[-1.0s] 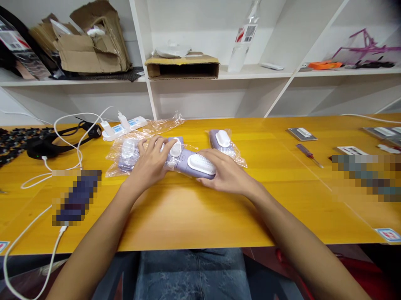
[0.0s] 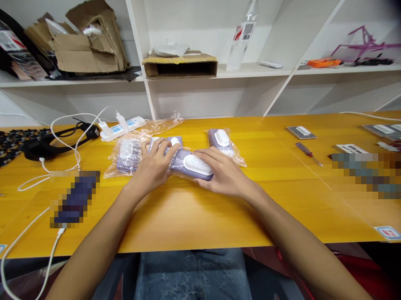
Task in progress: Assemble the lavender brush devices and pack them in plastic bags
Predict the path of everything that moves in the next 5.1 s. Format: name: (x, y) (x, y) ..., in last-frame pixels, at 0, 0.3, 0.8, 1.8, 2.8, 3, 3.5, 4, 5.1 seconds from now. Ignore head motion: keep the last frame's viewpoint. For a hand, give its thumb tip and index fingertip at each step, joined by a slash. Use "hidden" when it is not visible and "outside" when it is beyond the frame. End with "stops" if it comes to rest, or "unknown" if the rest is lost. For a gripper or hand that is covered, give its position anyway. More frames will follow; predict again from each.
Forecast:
clear plastic bag: (145, 155) (145, 155) (147, 156) (148, 159) (150, 161) (150, 161) (151, 163) (152, 164) (162, 166)
left hand: (167, 165)/(180, 146) (170, 167)/(182, 148) (171, 167)/(182, 147) (175, 168)/(185, 149) (174, 168)/(189, 152) (174, 169)/(189, 151) (175, 170)/(189, 154) (178, 172)/(191, 154) (171, 165)/(180, 148)
right hand: (196, 178)/(188, 157) (195, 179)/(187, 157) (195, 180)/(185, 149) (196, 182)/(180, 158) (194, 184)/(182, 157) (193, 185)/(181, 157) (193, 187)/(181, 161) (191, 189)/(188, 154) (209, 144)/(211, 156)

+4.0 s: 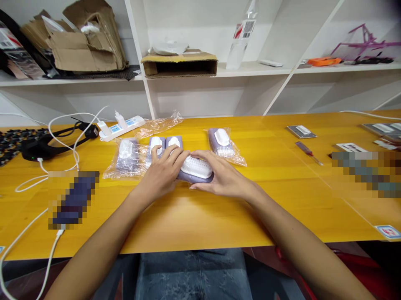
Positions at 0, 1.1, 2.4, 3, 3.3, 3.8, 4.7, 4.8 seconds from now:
lavender brush device: (194, 168) (191, 160) (180, 160) (183, 161) (183, 161) (182, 163) (186, 164) (186, 164)
clear plastic bag: (152, 164) (162, 165) (168, 167) (170, 167) stops
left hand: (178, 172)/(191, 154) (170, 165)/(180, 147) (177, 165)/(181, 148) (182, 166)/(184, 150) (181, 166)/(184, 150) (182, 166)/(186, 151) (181, 163)/(192, 149) (181, 163)/(192, 149)
right hand: (191, 189)/(188, 154) (209, 144)/(211, 156) (202, 161)/(203, 152) (204, 159)/(212, 163) (203, 159)/(209, 163) (202, 168)/(188, 159) (192, 164)/(198, 154) (194, 163)/(196, 154)

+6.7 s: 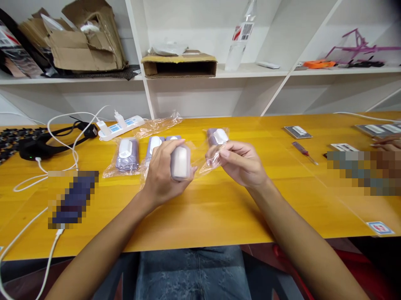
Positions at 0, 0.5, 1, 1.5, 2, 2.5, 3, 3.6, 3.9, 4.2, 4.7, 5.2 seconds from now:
lavender brush device: (179, 163) (150, 154) (151, 166) (152, 169) (177, 191) (211, 161) (199, 162) (196, 163) (195, 163) (194, 164) (193, 163) (193, 160)
clear plastic bag: (185, 164) (152, 147) (143, 155) (148, 165) (176, 190) (215, 153) (202, 167) (194, 162) (194, 161) (195, 161) (192, 160) (192, 156)
left hand: (194, 169)/(186, 143) (170, 146)/(148, 124) (140, 132)/(130, 124) (148, 142)/(144, 129) (196, 178)/(202, 153) (179, 155)/(178, 144) (189, 163)/(191, 156) (181, 152)/(187, 156) (178, 150)/(180, 147) (177, 148)/(177, 147) (176, 147)/(174, 146) (175, 145)/(171, 145)
right hand: (221, 153)/(219, 161) (225, 146)/(213, 153) (221, 144)/(213, 152) (198, 166)/(193, 160) (175, 198)/(169, 183) (201, 160)/(209, 148) (192, 174)/(193, 154) (203, 175)/(202, 157) (205, 167)/(204, 159) (215, 152)/(216, 155) (202, 174)/(201, 163) (203, 167)/(203, 164)

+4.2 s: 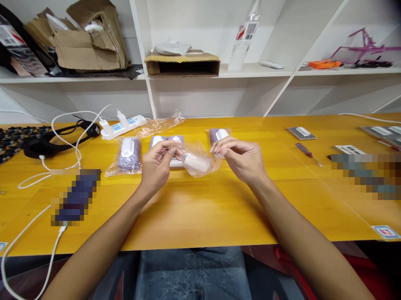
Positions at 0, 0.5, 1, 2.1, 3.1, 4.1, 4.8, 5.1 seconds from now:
lavender brush device: (197, 163) (196, 163) (195, 159) (194, 164) (193, 164) (202, 156) stops
clear plastic bag: (197, 161) (194, 160) (194, 156) (194, 161) (193, 161) (200, 154) stops
left hand: (180, 148)/(180, 146) (179, 147)/(176, 145) (178, 145)/(174, 144) (183, 149)/(179, 147) (181, 147)/(170, 148) (183, 149)/(178, 148) (182, 146)/(178, 145) (180, 145)/(176, 144)
right hand: (218, 152)/(218, 155) (204, 174)/(203, 163) (205, 167)/(205, 164) (206, 160)/(199, 164) (203, 160)/(199, 164) (219, 143)/(224, 149) (216, 148)/(216, 152) (219, 145)/(217, 148)

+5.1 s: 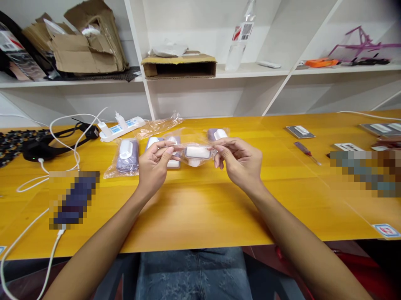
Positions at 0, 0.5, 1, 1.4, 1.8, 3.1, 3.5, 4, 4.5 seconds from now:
lavender brush device: (197, 154) (190, 155) (185, 156) (186, 156) (188, 158) (195, 160) stops
clear plastic bag: (195, 152) (188, 149) (184, 154) (184, 154) (186, 155) (194, 158) (195, 159) (195, 164) (194, 163)
left hand: (177, 146)/(173, 146) (172, 143)/(169, 145) (171, 143)/(166, 145) (172, 144)/(166, 146) (175, 145)/(168, 147) (178, 149)/(174, 158) (180, 153)/(171, 167) (181, 163)/(175, 159) (175, 159)/(172, 157)
right hand: (216, 146)/(214, 149) (206, 162)/(200, 145) (202, 157)/(203, 153) (196, 164)/(197, 150) (198, 160)/(198, 156) (215, 147)/(218, 158) (206, 152)/(220, 163) (202, 159)/(216, 156) (200, 157)/(208, 164)

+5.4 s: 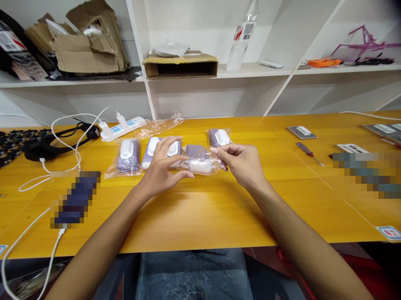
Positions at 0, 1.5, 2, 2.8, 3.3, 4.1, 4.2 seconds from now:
lavender brush device: (199, 160) (195, 158) (198, 162) (199, 171) (197, 163) (183, 147) (184, 144)
clear plastic bag: (200, 163) (197, 156) (199, 162) (200, 171) (200, 165) (185, 148) (186, 146)
left hand: (192, 172)/(190, 161) (200, 182)/(189, 145) (195, 183)/(194, 151) (195, 187)/(201, 157) (196, 176)/(191, 145) (197, 161)/(195, 164) (194, 159)/(192, 164)
right hand: (208, 148)/(213, 157) (204, 150)/(202, 147) (222, 134)/(208, 141) (208, 150)/(201, 158) (210, 149)/(209, 151) (200, 153)/(206, 152) (200, 154)/(207, 154)

